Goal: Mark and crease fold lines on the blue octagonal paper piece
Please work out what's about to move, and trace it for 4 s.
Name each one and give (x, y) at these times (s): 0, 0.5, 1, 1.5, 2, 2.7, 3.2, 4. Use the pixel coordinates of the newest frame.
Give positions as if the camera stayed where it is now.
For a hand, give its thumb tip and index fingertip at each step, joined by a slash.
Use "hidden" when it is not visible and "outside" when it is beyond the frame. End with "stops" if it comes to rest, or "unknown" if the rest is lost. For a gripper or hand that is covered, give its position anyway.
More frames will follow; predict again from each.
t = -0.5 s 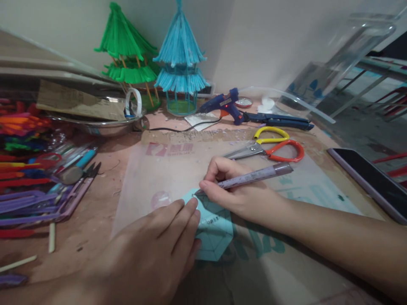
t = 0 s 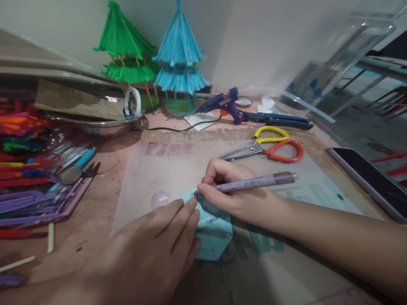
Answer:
light blue octagonal paper: (205, 222) (205, 222) (205, 222) (204, 222) (200, 230) (199, 219) (200, 219) (201, 221)
purple pen: (247, 184) (263, 197) (266, 190) (308, 136) (310, 236) (251, 203) (255, 220) (253, 222)
small clear plastic ruler: (210, 209) (209, 210) (208, 209) (208, 210) (208, 220) (201, 201) (206, 204) (206, 208)
left hand: (179, 253)/(195, 236) (181, 251)/(199, 233) (182, 253)/(198, 234) (184, 241)/(196, 229) (189, 252)/(200, 202) (186, 235)/(191, 188) (188, 236)/(187, 205) (189, 235)/(193, 196)
right hand: (199, 187)/(211, 190) (209, 188)/(222, 192) (213, 186)/(226, 189) (235, 144)/(255, 152) (229, 210)/(223, 205) (237, 183)/(234, 188) (223, 208)/(229, 205) (226, 203)/(236, 206)

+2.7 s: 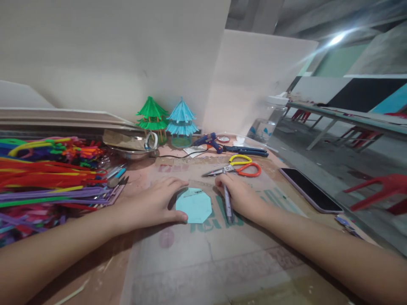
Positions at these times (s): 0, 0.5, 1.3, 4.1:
purple pen: (227, 200) (229, 208) (226, 208) (236, 199)
left hand: (185, 216)/(189, 190) (187, 218)/(186, 200) (187, 218)/(191, 195) (202, 207)/(204, 205)
right hand: (218, 188)/(216, 190) (210, 203)/(213, 199) (211, 199)/(216, 199) (211, 187)/(222, 188)

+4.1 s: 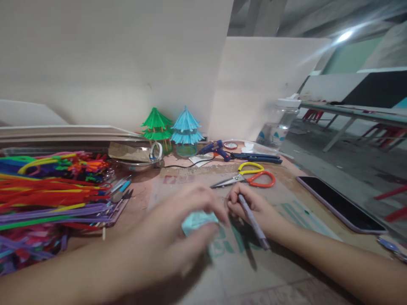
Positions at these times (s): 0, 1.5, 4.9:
light blue octagonal paper: (200, 227) (205, 240) (206, 241)
purple pen: (252, 219) (254, 251) (246, 241)
small clear plastic ruler: (200, 223) (206, 232) (208, 230)
left hand: (212, 231)/(215, 227) (208, 243)/(201, 241) (190, 244)/(205, 234)
right hand: (221, 204)/(235, 204) (226, 242)/(238, 243) (225, 249)/(230, 259)

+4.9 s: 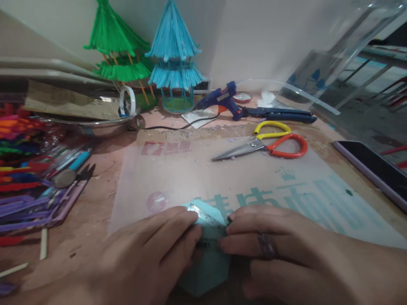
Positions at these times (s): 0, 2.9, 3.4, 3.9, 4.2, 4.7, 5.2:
purple pen: (267, 248) (269, 253) (268, 253) outside (278, 191) (253, 186) (258, 195)
small clear plastic ruler: (205, 230) (213, 231) (212, 231) (205, 246) (206, 254) (203, 242) (206, 240)
right hand: (233, 262)/(240, 274) (231, 239)/(231, 257) (231, 241)/(237, 260) (288, 226)/(274, 231) (210, 206)/(218, 205) (200, 197)/(216, 200) (203, 204)/(220, 206)

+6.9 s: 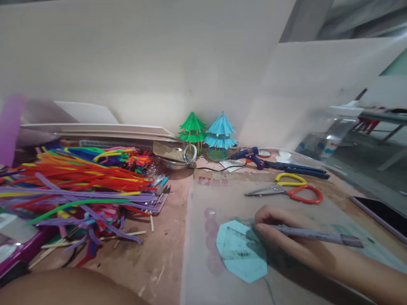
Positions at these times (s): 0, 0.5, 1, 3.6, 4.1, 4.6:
light blue octagonal paper: (242, 252) (242, 252) (242, 252) hidden hidden (241, 242)
purple pen: (308, 235) (290, 229) (315, 233) (243, 200) stops
small clear plastic ruler: (242, 243) (242, 243) (242, 243) hidden hidden (243, 232)
right hand: (251, 222)/(261, 234) (244, 217)/(254, 229) (263, 217)/(261, 219) (262, 158)/(259, 159) (254, 171)/(253, 167) (262, 164)/(256, 165)

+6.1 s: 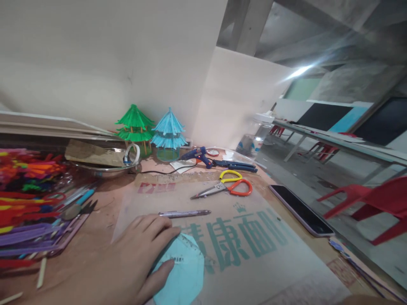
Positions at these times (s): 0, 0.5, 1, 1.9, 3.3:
light blue octagonal paper: (178, 270) (178, 263) (178, 265) (179, 266) (178, 253)
purple pen: (184, 213) (184, 213) (184, 213) (184, 213) (195, 210)
small clear plastic ruler: (180, 252) (180, 250) (180, 250) (180, 248) (182, 238)
left hand: (170, 259)/(177, 238) (167, 256)/(178, 233) (170, 254)/(178, 234) (172, 256)/(174, 237) (175, 248)/(175, 230)

